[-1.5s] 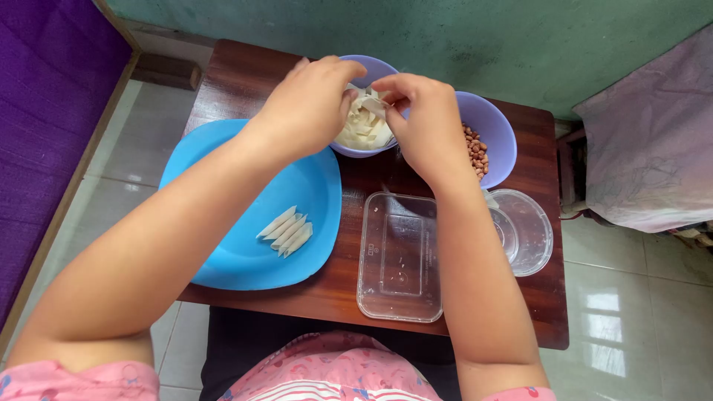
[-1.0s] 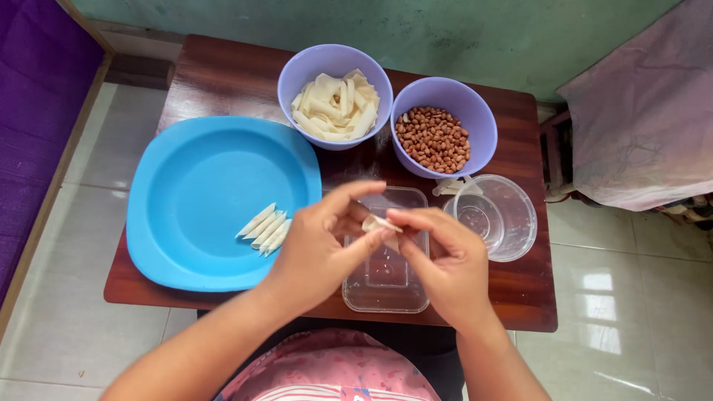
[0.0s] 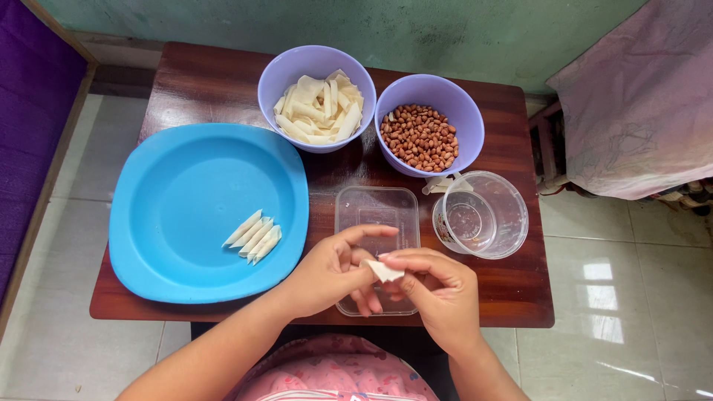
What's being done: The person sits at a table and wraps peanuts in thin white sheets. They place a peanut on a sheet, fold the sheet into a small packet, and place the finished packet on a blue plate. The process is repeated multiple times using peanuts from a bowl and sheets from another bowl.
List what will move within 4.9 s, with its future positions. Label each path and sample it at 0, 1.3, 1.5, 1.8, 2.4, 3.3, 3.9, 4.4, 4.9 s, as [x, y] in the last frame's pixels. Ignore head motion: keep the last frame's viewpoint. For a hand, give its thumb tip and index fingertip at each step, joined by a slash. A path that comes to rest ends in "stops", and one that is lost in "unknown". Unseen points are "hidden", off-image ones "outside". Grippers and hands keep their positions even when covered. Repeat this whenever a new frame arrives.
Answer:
thin white wrapper sheet: [384, 271] [388, 262] [388, 262] [386, 273] [386, 272] [382, 263] [382, 250] [383, 245] [383, 256]
left hand: [379, 273]/[398, 233] [383, 268]/[393, 247] [387, 275]/[398, 251] [388, 267]/[406, 258] [381, 262]/[389, 256] [373, 254]/[382, 242] [379, 261]/[379, 256] [376, 267]/[379, 251] [386, 257]/[394, 230]
right hand: [397, 274]/[387, 266] [397, 299]/[394, 285] [392, 281]/[397, 277] [397, 285]/[391, 281] [398, 282]/[390, 266] [389, 278]/[381, 263] [387, 273]/[383, 262] [384, 276]/[382, 260] [469, 231]/[462, 211]

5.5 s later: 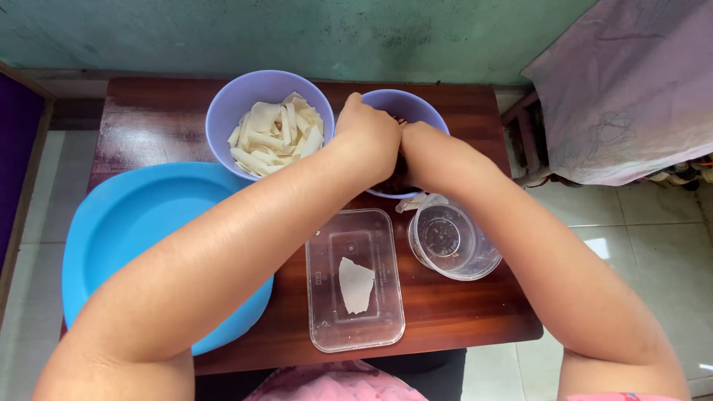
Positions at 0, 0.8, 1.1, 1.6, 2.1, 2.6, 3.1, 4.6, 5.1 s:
left hand: [379, 155]/[377, 153] [365, 145]/[368, 149] [369, 153]/[378, 156] [369, 207]/[373, 189] [351, 322]/[355, 304] [350, 319]/[347, 313] [349, 320]/[347, 315] [334, 313]/[346, 309] [343, 310]/[345, 304]
right hand: [391, 169]/[391, 161] [411, 165]/[405, 160] [395, 174]/[393, 168] [419, 191]/[423, 186] [369, 306]/[366, 298] [360, 307]/[357, 303] [359, 316]/[354, 313] [357, 313]/[352, 308] [357, 311]/[356, 305]

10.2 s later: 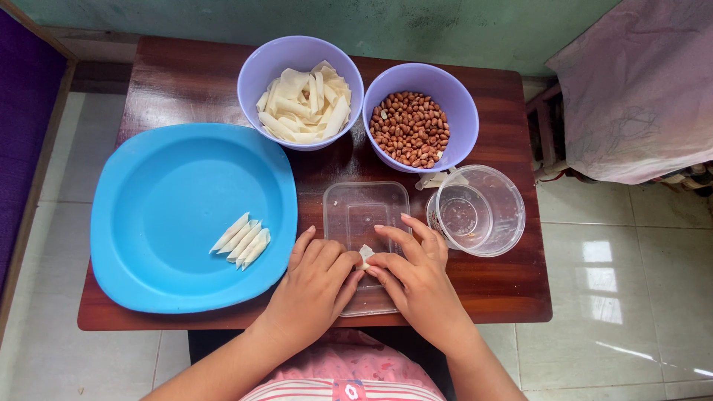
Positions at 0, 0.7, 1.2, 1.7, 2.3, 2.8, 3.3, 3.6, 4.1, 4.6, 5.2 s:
thin white wrapper sheet: [365, 257] [366, 262] [370, 263] [370, 265] [361, 275] [310, 298] [202, 246] [207, 241] [213, 237] [200, 230] [312, 293]
left hand: [359, 270]/[356, 263] [357, 270]/[356, 265] [357, 267]/[355, 264] [357, 266]/[353, 264] [366, 285]/[368, 272] [312, 307]/[318, 293] [193, 250]/[193, 241] [205, 246]/[203, 239] [207, 238]/[207, 235] [186, 251]/[172, 219] [311, 304]/[314, 277]
right hand: [370, 269]/[371, 264] [370, 273]/[368, 263] [371, 269]/[367, 250] [369, 270]/[365, 257] [372, 277]/[365, 272] [318, 305]/[314, 292] [199, 244]/[202, 243] [207, 236]/[214, 234] [213, 233]/[220, 230] [208, 228]/[205, 215] [322, 303]/[325, 293]

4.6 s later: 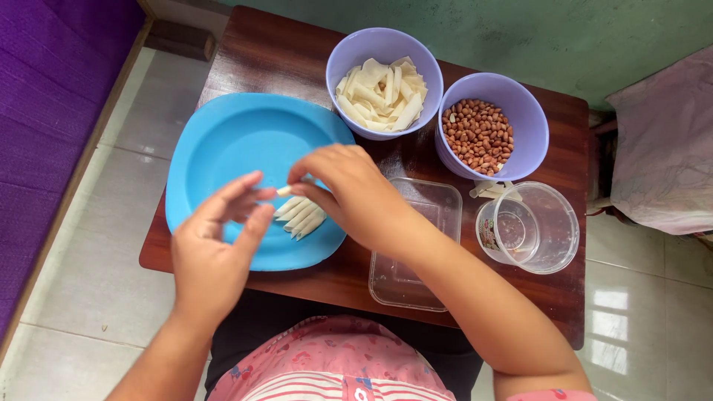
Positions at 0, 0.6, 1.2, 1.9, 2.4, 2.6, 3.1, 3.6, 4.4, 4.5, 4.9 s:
thin white wrapper sheet: [285, 190] [377, 270] [369, 271] [340, 263] [281, 198] stops
left hand: [269, 208]/[260, 176] [373, 281]/[378, 257] [370, 282]/[368, 231] [340, 269]/[344, 256] [272, 200]/[274, 199] [274, 199]/[272, 201] [273, 200]/[268, 208] [277, 200]/[270, 204] stops
right hand: [292, 190]/[293, 177] [386, 282]/[395, 272] [386, 280]/[378, 270] [353, 267]/[344, 258] [289, 193]/[290, 192] [281, 195]/[285, 194] [281, 203]/[285, 200] [284, 199]/[284, 196] stops

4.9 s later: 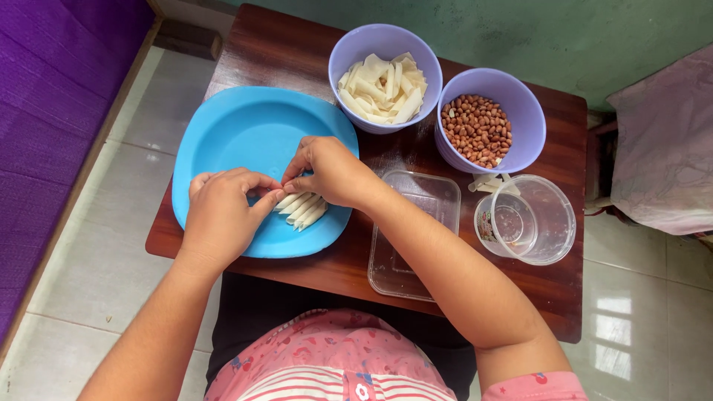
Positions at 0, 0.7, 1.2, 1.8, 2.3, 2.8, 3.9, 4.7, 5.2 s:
curled white wrapper sheet: hidden hidden hidden hidden hidden hidden [409, 242] [419, 268] [426, 266]
left hand: [277, 193]/[277, 190] [274, 194]/[278, 190] [275, 196]/[277, 192] [190, 224]/[174, 211] [256, 232]/[247, 221] [353, 95]/[357, 81] [403, 254]/[417, 232] [426, 285]/[431, 264] [420, 271]/[436, 252]
right hand: [288, 189]/[285, 184] [291, 192]/[286, 183] [290, 193]/[287, 184] [322, 160]/[317, 142] [411, 170]/[405, 156] [401, 91]/[399, 82] [426, 242]/[419, 223] [429, 271]/[426, 253] [435, 268]/[437, 243]

